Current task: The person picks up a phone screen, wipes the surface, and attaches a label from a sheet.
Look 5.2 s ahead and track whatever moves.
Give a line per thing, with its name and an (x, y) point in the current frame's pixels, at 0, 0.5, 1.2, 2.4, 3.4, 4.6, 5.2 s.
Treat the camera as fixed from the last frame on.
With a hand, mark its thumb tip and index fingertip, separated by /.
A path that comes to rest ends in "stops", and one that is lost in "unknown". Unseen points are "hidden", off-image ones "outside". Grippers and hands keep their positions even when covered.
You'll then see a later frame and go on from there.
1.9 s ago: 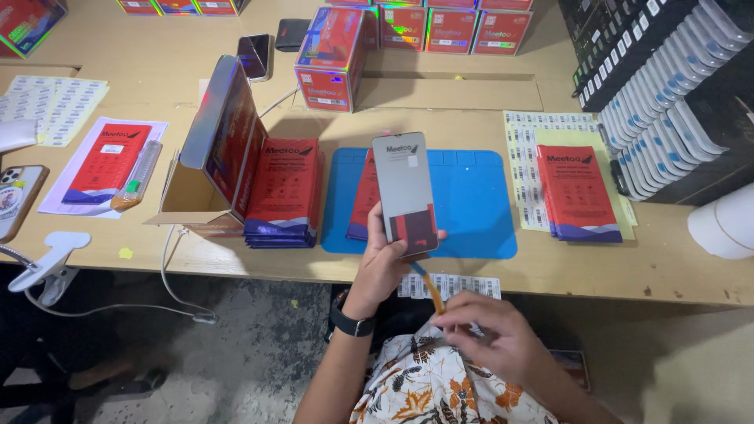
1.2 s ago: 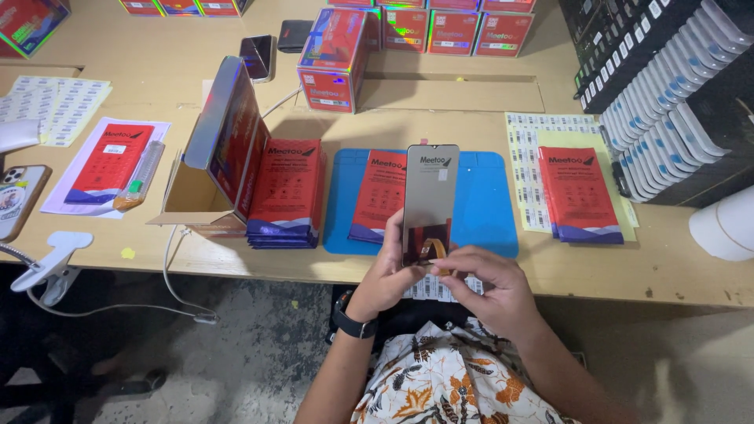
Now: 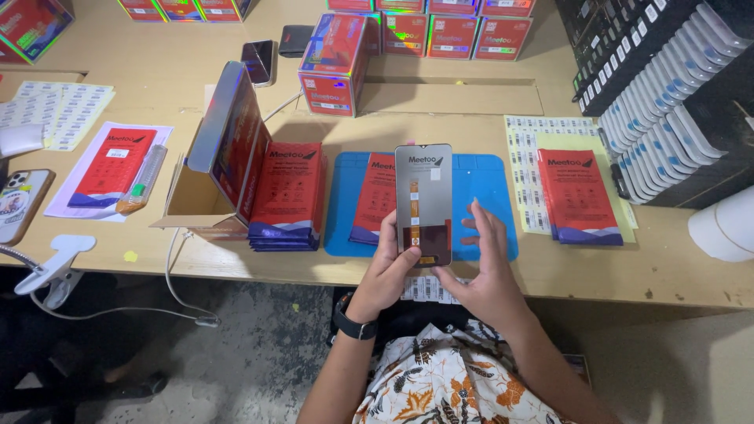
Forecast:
Meetoo phone screen with orange flex cable: (424, 205) (426, 210) (435, 210) (472, 272) (462, 229) (491, 237) (491, 267)
left hand: (422, 249)/(415, 203) (442, 261)/(422, 208) (439, 262)/(423, 203) (451, 313)/(470, 246) (450, 277)/(455, 217) (502, 316)/(517, 299) (496, 315)/(509, 311)
right hand: (437, 270)/(475, 203) (420, 277)/(458, 208) (458, 280)/(464, 236) (523, 240)/(523, 234) (480, 226)/(498, 177) (488, 225)/(474, 185) (487, 273)/(476, 198)

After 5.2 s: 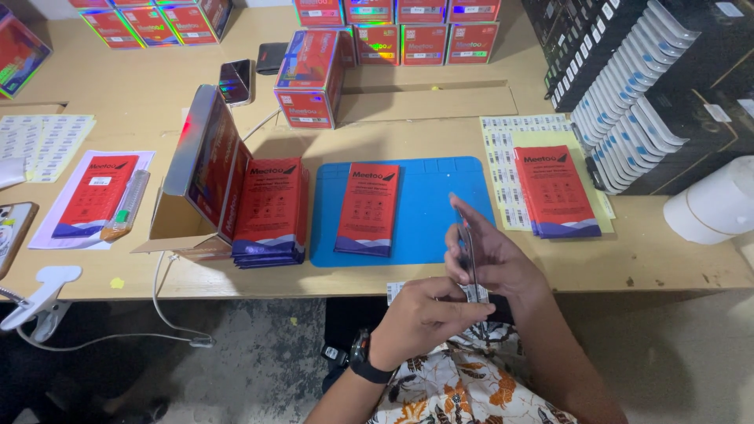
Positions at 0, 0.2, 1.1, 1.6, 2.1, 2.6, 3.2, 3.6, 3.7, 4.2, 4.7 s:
Meetoo phone screen with orange flex cable: (471, 266) (470, 276) (477, 258) (481, 232) (463, 231) (424, 226) (413, 218) (421, 237) (424, 239) stops
clear printed protective film: hidden hidden hidden hidden hidden (426, 224) (387, 252) (432, 279) (435, 281) (435, 282) (431, 269)
left hand: (480, 314)/(491, 309) (477, 310)/(485, 306) (453, 289)/(452, 298) (451, 283)/(459, 282) (400, 255)/(405, 247) (390, 274)/(386, 263) (390, 272)/(385, 259) (384, 285)/(385, 264) (388, 289)/(390, 265) (376, 270)/(374, 224) (374, 262)/(373, 218)
right hand: (468, 273)/(453, 199) (469, 291)/(450, 215) (474, 252)/(466, 183) (483, 219)/(484, 197) (515, 199)/(500, 183) (488, 205)/(493, 199) (380, 309)/(381, 311) (489, 297)/(488, 295) (494, 287)/(495, 282) stops

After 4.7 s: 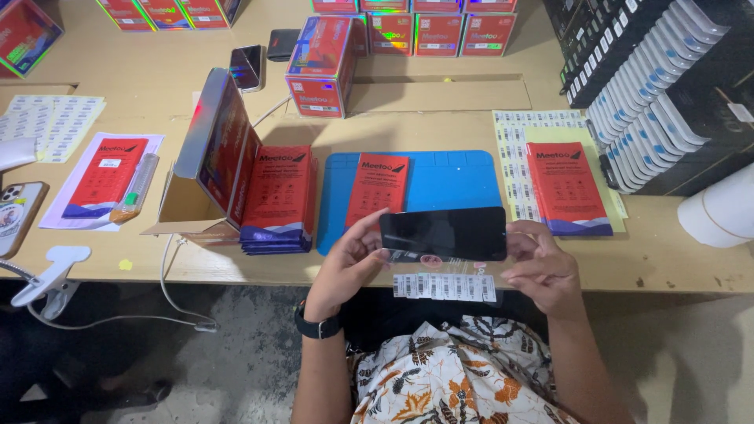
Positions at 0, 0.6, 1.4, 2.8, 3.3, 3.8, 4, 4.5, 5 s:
Meetoo phone screen with orange flex cable: (443, 234) (445, 238) (442, 240) (441, 248) (442, 255) (443, 257) (443, 259) (442, 249) (418, 209)
clear printed protective film: (443, 263) (445, 238) (443, 240) (443, 247) (443, 248) (445, 252) (445, 253) (445, 249) (420, 207)
left hand: (386, 254)/(386, 208) (386, 256)/(386, 212) (386, 256)/(389, 212) (389, 237)/(403, 231) (391, 245)/(401, 240) (389, 249)/(397, 245) (391, 252)/(399, 249) (386, 248)/(395, 242) (390, 247)/(383, 229)
right hand: (507, 281)/(510, 276) (513, 251)/(510, 237) (508, 255)/(503, 252) (505, 251)/(501, 248) (512, 245)/(509, 246) (511, 247)/(509, 247) (514, 250)/(511, 249) (512, 254)/(512, 252) (509, 254)/(501, 243)

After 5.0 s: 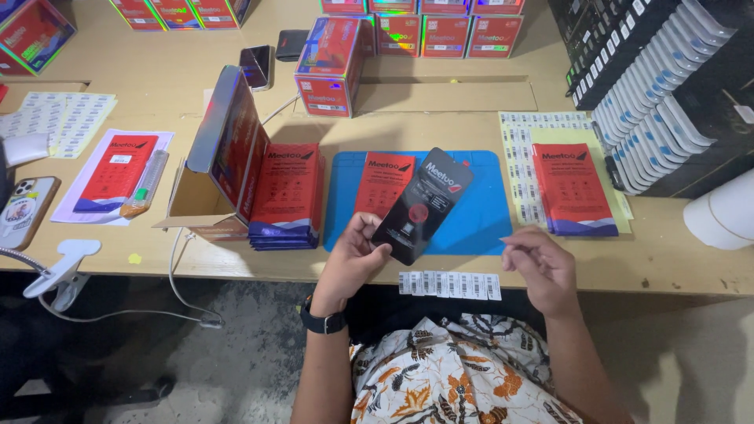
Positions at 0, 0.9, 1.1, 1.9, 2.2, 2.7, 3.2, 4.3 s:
Meetoo phone screen with orange flex cable: (422, 206) (425, 211) (423, 207) (415, 207) (416, 210) (421, 214) (422, 208) (367, 203)
left hand: (393, 245)/(386, 226) (396, 251)/(387, 230) (393, 248)/(385, 227) (403, 261)/(389, 221) (404, 267)/(389, 230) (397, 249)/(386, 210) (407, 249)/(408, 221) (378, 262)/(371, 205)
right hand: (511, 252)/(504, 241) (493, 225)/(487, 180) (483, 230)/(481, 186) (429, 252)/(419, 228) (424, 251)/(415, 234) (428, 253)/(418, 235) (424, 253)/(417, 232) (436, 343)/(413, 312)

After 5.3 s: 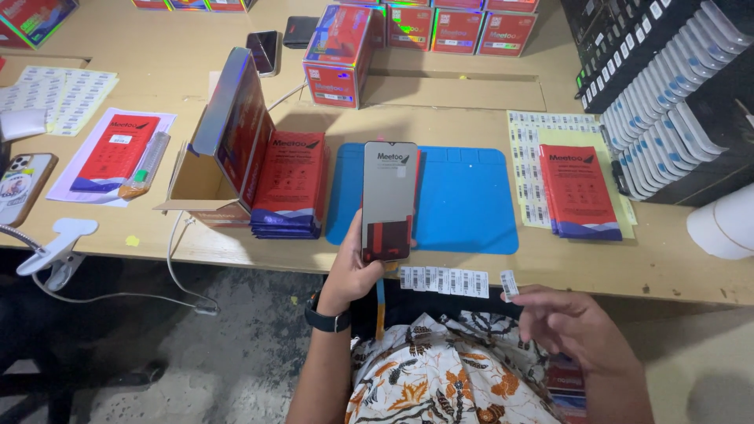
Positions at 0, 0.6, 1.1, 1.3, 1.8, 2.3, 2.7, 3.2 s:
Meetoo phone screen with orange flex cable: (388, 201) (400, 208) (405, 211) (406, 212) (443, 212) (505, 210) (460, 212) (442, 208)
small white barcode label: (509, 284) (428, 221) (406, 208) (406, 208) (446, 211) (455, 209) (462, 208) (441, 202)
left hand: (394, 255)/(392, 205) (380, 274)/(401, 219) (383, 275)/(406, 222) (385, 271)/(405, 223) (415, 259)/(436, 214) (441, 246)/(486, 211) (439, 278)/(462, 213) (440, 257)/(440, 207)
right hand: (547, 318)/(515, 300) (433, 229)/(450, 231) (403, 207)/(427, 220) (401, 206)/(426, 218) (456, 203)/(462, 196) (512, 194)/(481, 188) (479, 217)/(482, 206) (509, 313)/(487, 292)

